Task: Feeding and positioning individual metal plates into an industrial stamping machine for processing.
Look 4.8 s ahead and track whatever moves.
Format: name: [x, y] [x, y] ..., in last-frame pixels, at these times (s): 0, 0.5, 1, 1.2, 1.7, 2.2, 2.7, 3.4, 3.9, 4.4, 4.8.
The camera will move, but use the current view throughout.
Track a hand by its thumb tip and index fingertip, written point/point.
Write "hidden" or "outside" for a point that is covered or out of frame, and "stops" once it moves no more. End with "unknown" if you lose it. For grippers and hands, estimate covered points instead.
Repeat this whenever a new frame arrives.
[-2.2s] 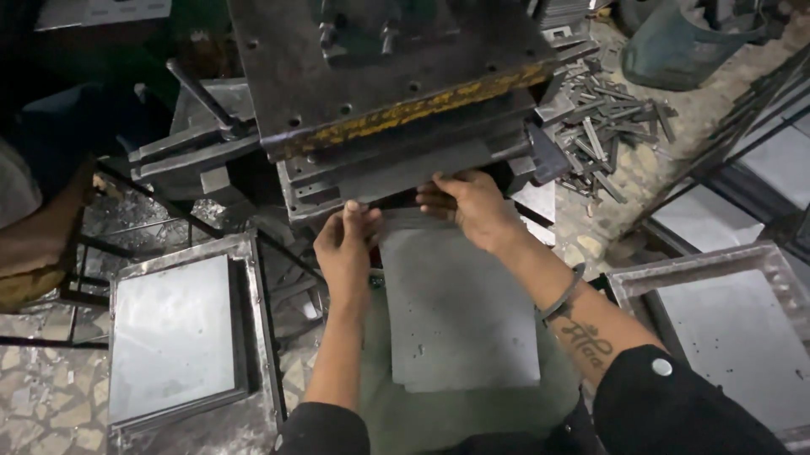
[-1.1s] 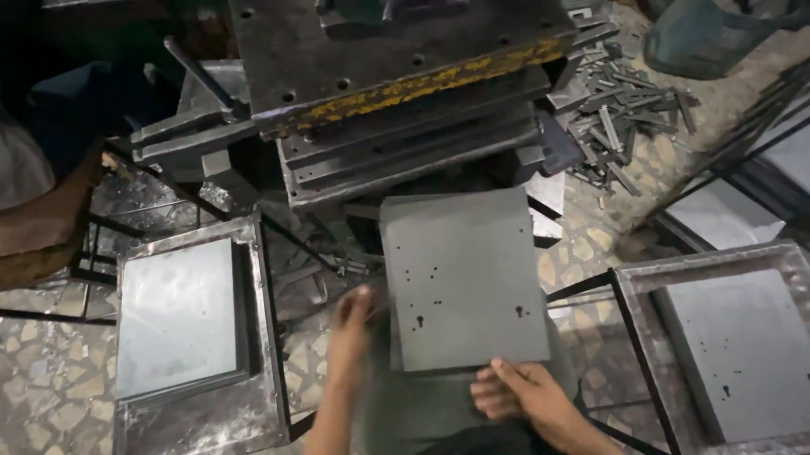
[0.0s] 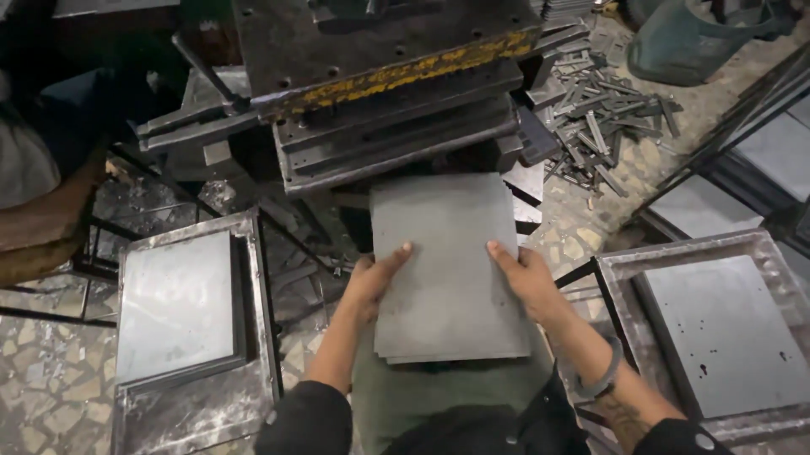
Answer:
grey metal plate: [448, 269] [440, 286] [441, 290] [444, 288] [441, 292] [430, 288] stops
grey metal plate: [176, 305] [176, 305] [176, 305] [176, 305] [191, 318] [149, 332] [351, 229] [361, 158] [386, 151] stops
stack of punched metal plates: [448, 269] [439, 279] [440, 282] [444, 280] [441, 281] [413, 283] stops
left hand: [412, 245]/[387, 257] [407, 267]/[386, 265] [253, 254]/[240, 259] [211, 307]/[168, 314] [241, 370]/[219, 348] outside [315, 322]/[325, 313] [304, 191]/[310, 193] [329, 185]/[328, 191] [329, 185]/[330, 189] [327, 184]/[333, 185]
right hand: [489, 246]/[496, 262] [475, 262]/[485, 268] [482, 275]/[490, 288] [489, 275]/[496, 282] [488, 282]/[497, 279] [489, 284]/[511, 258] [436, 318]/[419, 317] [392, 155]/[400, 161] [418, 149]/[424, 157] [419, 150]/[426, 156] [415, 147]/[420, 154]

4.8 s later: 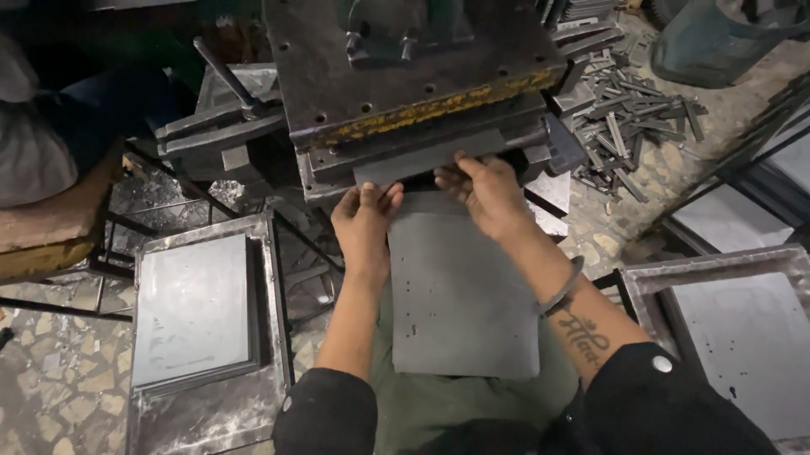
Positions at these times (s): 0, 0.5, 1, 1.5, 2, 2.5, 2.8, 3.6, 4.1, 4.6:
grey metal plate: [428, 157] [452, 219] [470, 305] [454, 303] [460, 292] stops
grey metal plate: [192, 310] [192, 310] [192, 310] [174, 317] [195, 329] [167, 317] [176, 323] [158, 318] [424, 192] [426, 144]
left hand: [366, 184]/[371, 185] [284, 262]/[287, 264] [289, 332]/[234, 325] [221, 352]/[207, 330] [178, 381]/[171, 393] [153, 389]/[159, 395] [164, 395]/[176, 397] [117, 425]/[126, 400] [366, 242]/[365, 230] [360, 180]/[367, 181]
right hand: [455, 150]/[458, 157] [485, 281]/[471, 302] [485, 382]/[472, 403] [459, 384]/[444, 400] [465, 375]/[451, 387] [478, 364]/[466, 375] [480, 359]/[470, 370] [463, 375]/[448, 380] [462, 224]/[454, 240] [444, 144]/[447, 151]

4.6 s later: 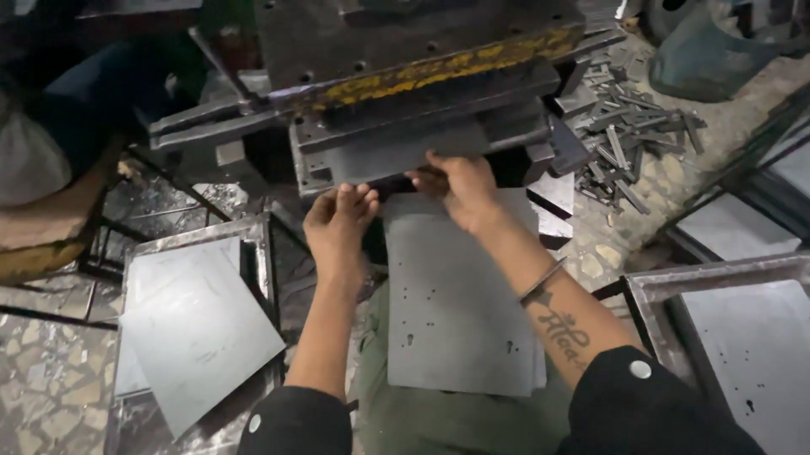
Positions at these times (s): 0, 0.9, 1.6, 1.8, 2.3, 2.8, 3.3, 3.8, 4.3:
grey metal plate: [408, 152] [421, 148] [425, 153] [426, 158] [471, 291] [456, 313] stops
grey metal plate: [200, 336] [200, 336] [200, 336] [200, 336] [204, 315] [167, 329] [399, 238] [407, 149] [418, 152]
left hand: [342, 187]/[350, 188] [358, 181]/[369, 187] [360, 193]/[375, 202] [384, 238]/[394, 244] [202, 339]/[170, 351] [116, 423]/[103, 407] [334, 333]/[328, 315] [340, 183]/[349, 183] [354, 183]/[358, 186]
right hand: [429, 152]/[433, 160] [446, 145]/[452, 160] [447, 145]/[450, 160] [448, 151]/[447, 157] [502, 375]/[487, 381] [485, 386]/[471, 406] [455, 336]/[439, 332] [434, 149]/[437, 155] [448, 151]/[450, 154]

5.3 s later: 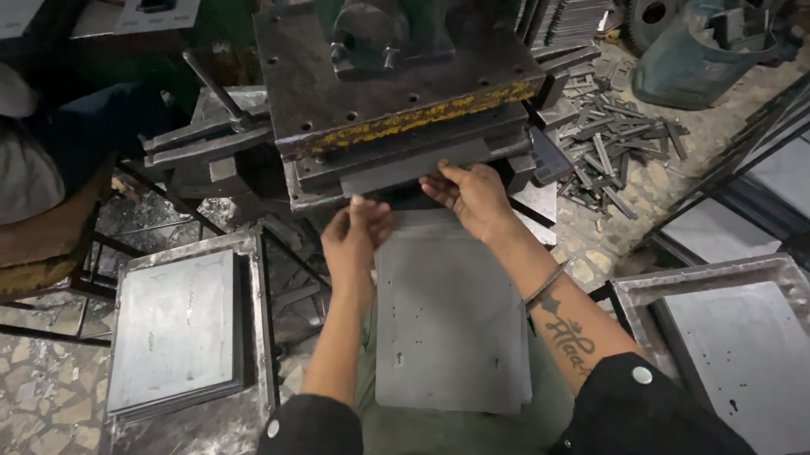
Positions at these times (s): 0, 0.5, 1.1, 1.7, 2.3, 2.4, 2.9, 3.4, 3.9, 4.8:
grey metal plate: [414, 166] [438, 244] [454, 320] [445, 322] [445, 322] [445, 322] [445, 322] [445, 322] [445, 322] hidden
grey metal plate: [173, 330] [173, 330] [214, 322] [183, 337] [404, 198] [397, 178] [400, 159] [408, 159] [409, 162] [463, 289]
left hand: [355, 200]/[374, 207] [235, 302]/[244, 303] [293, 356]/[238, 344] [125, 440]/[133, 392] [347, 241]/[353, 232] [339, 220]/[346, 217] [330, 192]/[340, 190] [340, 191]/[352, 191] [340, 190]/[354, 190] [180, 287]/[193, 284]
right hand: [441, 162]/[442, 167] [488, 333]/[481, 324] [491, 395]/[478, 413] [461, 392]/[447, 405] [443, 223]/[434, 226] [432, 192]/[432, 199] [425, 165]/[430, 166] [434, 163]/[439, 165] [433, 162]/[436, 166] [505, 372]/[492, 381]

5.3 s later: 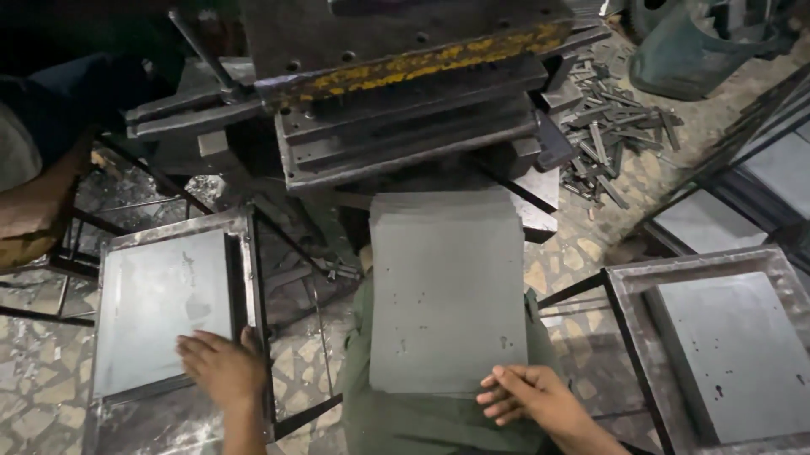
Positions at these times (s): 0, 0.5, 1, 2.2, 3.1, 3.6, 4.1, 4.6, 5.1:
grey metal plate: [165, 311] [94, 300] [174, 305] [174, 305] [168, 292] [328, 247] [386, 141] [389, 139] [412, 137]
left hand: [241, 326]/[189, 330] [56, 373]/[54, 359] [161, 392]/[158, 400] [166, 413]/[172, 402] [126, 374]/[130, 367] [268, 359]/[264, 338] [329, 178]/[329, 178] [329, 167]/[338, 177] [353, 163]/[362, 169]
right hand: [497, 369]/[482, 389] [473, 366]/[460, 388] [478, 363]/[464, 383] [472, 373]/[459, 393] [462, 377]/[451, 399] [433, 364]/[424, 357] [420, 149]/[427, 160] [417, 137]/[426, 147] [440, 133]/[448, 144]

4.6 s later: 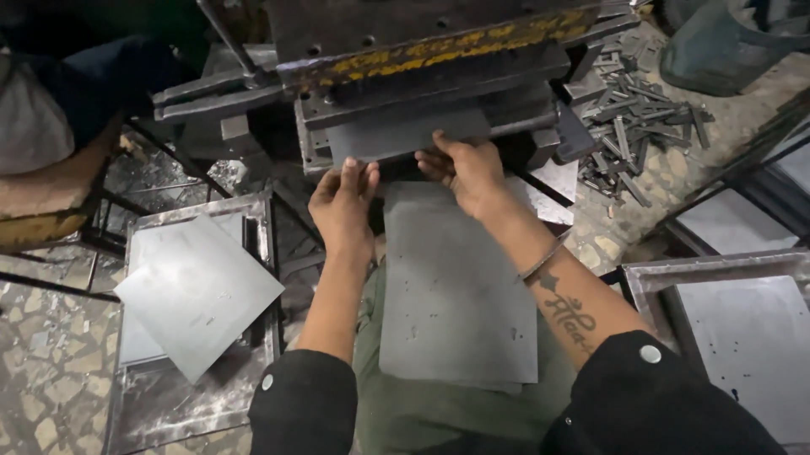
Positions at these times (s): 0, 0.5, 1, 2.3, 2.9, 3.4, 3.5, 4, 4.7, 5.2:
grey metal plate: [408, 134] [430, 131] [432, 133] [465, 299] stops
grey metal plate: [199, 296] [199, 296] [199, 296] [173, 304] [422, 169] [418, 126] [420, 127] [436, 128] [438, 131] [471, 246]
left hand: [347, 161]/[356, 171] [371, 157]/[380, 163] [371, 156]/[381, 166] [121, 424]/[137, 413] [353, 227]/[361, 227] [351, 155]/[357, 156] [352, 156]/[356, 157] [365, 154]/[376, 160] [325, 231]/[337, 241] [193, 276]/[167, 282]
right hand: [436, 132]/[444, 141] [459, 127]/[467, 139] [458, 125]/[463, 135] [481, 360]/[464, 371] [461, 218]/[450, 224] [447, 138]/[445, 140] [447, 139]/[447, 139] [462, 136]/[455, 145] [456, 124]/[448, 138] [505, 332]/[491, 347]

